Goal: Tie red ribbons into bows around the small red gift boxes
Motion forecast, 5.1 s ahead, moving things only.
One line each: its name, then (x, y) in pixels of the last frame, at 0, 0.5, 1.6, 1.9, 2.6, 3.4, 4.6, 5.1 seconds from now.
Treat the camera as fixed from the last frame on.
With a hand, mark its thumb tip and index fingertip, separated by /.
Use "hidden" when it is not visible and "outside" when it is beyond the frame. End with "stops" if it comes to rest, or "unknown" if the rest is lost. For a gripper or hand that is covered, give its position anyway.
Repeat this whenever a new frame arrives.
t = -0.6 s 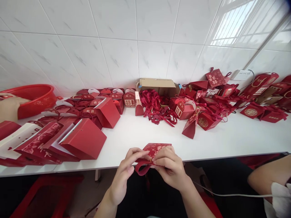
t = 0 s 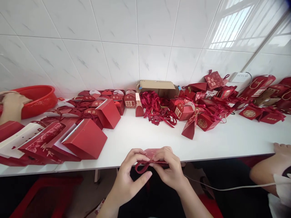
red gift box with gold floral print: (152, 156) (150, 158) (166, 145) (183, 131) (182, 134) stops
red ribbon strap: (142, 167) (145, 163) (165, 131) (171, 127) (184, 119) stops
red ribbon strap: hidden hidden hidden hidden (156, 120) (167, 132) (172, 164) (170, 155)
left hand: (149, 172)/(150, 161) (146, 160)/(150, 159) (152, 123)/(152, 124) (154, 116)/(154, 114) (157, 116)/(157, 116) (154, 131)/(157, 133) (153, 150)/(154, 152) (152, 142)/(153, 144)
right hand: (152, 162)/(154, 162) (152, 159)/(149, 156) (170, 155)/(177, 146) (180, 141)/(191, 137) (175, 151)/(175, 148) (160, 136)/(163, 131) (156, 155)/(151, 155) (155, 148)/(151, 145)

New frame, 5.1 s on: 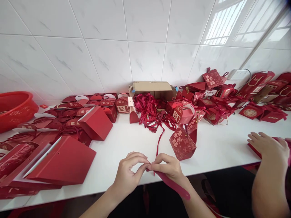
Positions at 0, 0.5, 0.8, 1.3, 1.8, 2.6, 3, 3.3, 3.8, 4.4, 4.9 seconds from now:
gift box with cartoon couple: (133, 111) (133, 111) (133, 111) (136, 123) (139, 161) (143, 177) (145, 181) (147, 181) (146, 180) (145, 182) (143, 179)
red ribbon strap: (171, 183) (169, 158) (161, 150) (168, 159) (145, 189) (154, 199) (127, 191) outside outside hidden hidden
left hand: (148, 164)/(150, 166) (151, 156)/(151, 159) (139, 125)/(135, 121) (130, 116)/(129, 114) (132, 155)/(132, 154) (141, 173)/(135, 160) (136, 169)/(134, 153) (135, 174)/(141, 172) (134, 173)/(138, 170) (135, 191)/(142, 188) (133, 193)/(140, 193)
right hand: (152, 172)/(146, 169) (153, 159)/(150, 154) (158, 153)/(153, 154) (163, 162)/(159, 164) (144, 160)/(141, 161) (147, 164)/(152, 161) (144, 180)/(149, 181) (145, 186)/(148, 190) (143, 184)/(146, 187) (148, 183)/(151, 188) (149, 183)/(152, 192)

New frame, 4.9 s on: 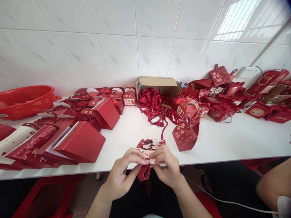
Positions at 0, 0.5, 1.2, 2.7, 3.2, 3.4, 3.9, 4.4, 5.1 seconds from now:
gift box with cartoon couple: (150, 150) (151, 152) (152, 159) (208, 121) stops
red ribbon strap: (145, 171) (146, 164) (150, 152) (214, 112) stops
red ribbon strap: hidden hidden hidden (154, 119) (153, 130) (146, 156) (147, 166) (147, 171) (144, 180)
left hand: (140, 166)/(146, 165) (141, 165)/(144, 155) (143, 155)/(141, 146) (124, 161)/(123, 153) (131, 149)/(134, 144) (142, 149)/(146, 144) (144, 155)/(147, 157) (141, 159)/(141, 166) (136, 166)/(137, 176)
right hand: (153, 160)/(156, 165) (152, 162)/(155, 168) (163, 158)/(164, 150) (151, 120)/(151, 118) (155, 125)/(154, 125) (146, 148)/(143, 148) (146, 157)/(146, 156) (143, 165)/(141, 165) (139, 177)/(136, 180)

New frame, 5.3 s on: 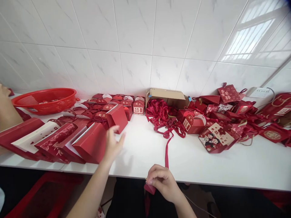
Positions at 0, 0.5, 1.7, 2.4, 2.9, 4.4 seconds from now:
plain red gift box with picture panel: (117, 118) (132, 124) (149, 154) (152, 155) (156, 154) (155, 164)
red ribbon strap: (150, 188) (160, 183) (151, 155) hidden hidden (142, 178)
left hand: (125, 133)/(121, 128) (131, 123)/(120, 113) (146, 146)/(144, 147) (154, 159)/(142, 143) (149, 161)/(144, 158) (149, 162)/(150, 163)
right hand: (148, 181)/(146, 185) (163, 179)/(161, 183) (152, 147)/(150, 148) (154, 148)/(159, 147) (160, 150)/(166, 150) (153, 170)/(159, 167)

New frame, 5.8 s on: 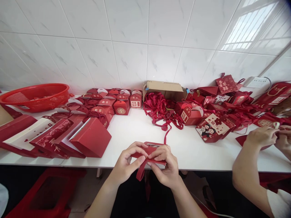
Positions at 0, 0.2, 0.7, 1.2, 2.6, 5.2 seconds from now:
plain red gift box with picture panel: (151, 153) (149, 155) (148, 160) (140, 150) (180, 141) (207, 127)
red ribbon strap: (141, 170) (138, 172) (136, 175) (141, 177) (183, 130) hidden
left hand: (144, 156)/(147, 158) (142, 158)/(146, 160) (145, 170)/(147, 169) (142, 162)/(147, 164) (122, 145)/(99, 132) unknown
right hand: (150, 162)/(157, 164) (149, 165)/(156, 166) (149, 168)/(157, 173) (153, 166)/(145, 163) (186, 147)/(189, 142) (152, 113)/(152, 111)

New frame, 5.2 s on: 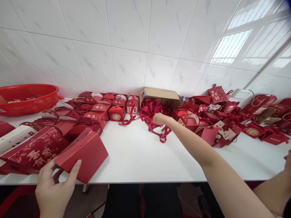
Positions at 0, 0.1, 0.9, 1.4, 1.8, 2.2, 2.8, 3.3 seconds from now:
plain red gift box: hidden hidden (103, 160) (142, 150) (142, 151) (142, 151) (142, 151) (150, 154)
red ribbon strap: hidden (153, 126) (161, 128) (156, 161) (156, 186) (153, 180) (160, 185) (151, 168)
right hand: (150, 121)/(150, 119) (152, 126)/(152, 123) (164, 119)/(162, 118) (168, 155)/(169, 154) (163, 180)/(161, 186) (159, 177)/(151, 188) (162, 181)/(158, 185) (160, 165)/(159, 168)

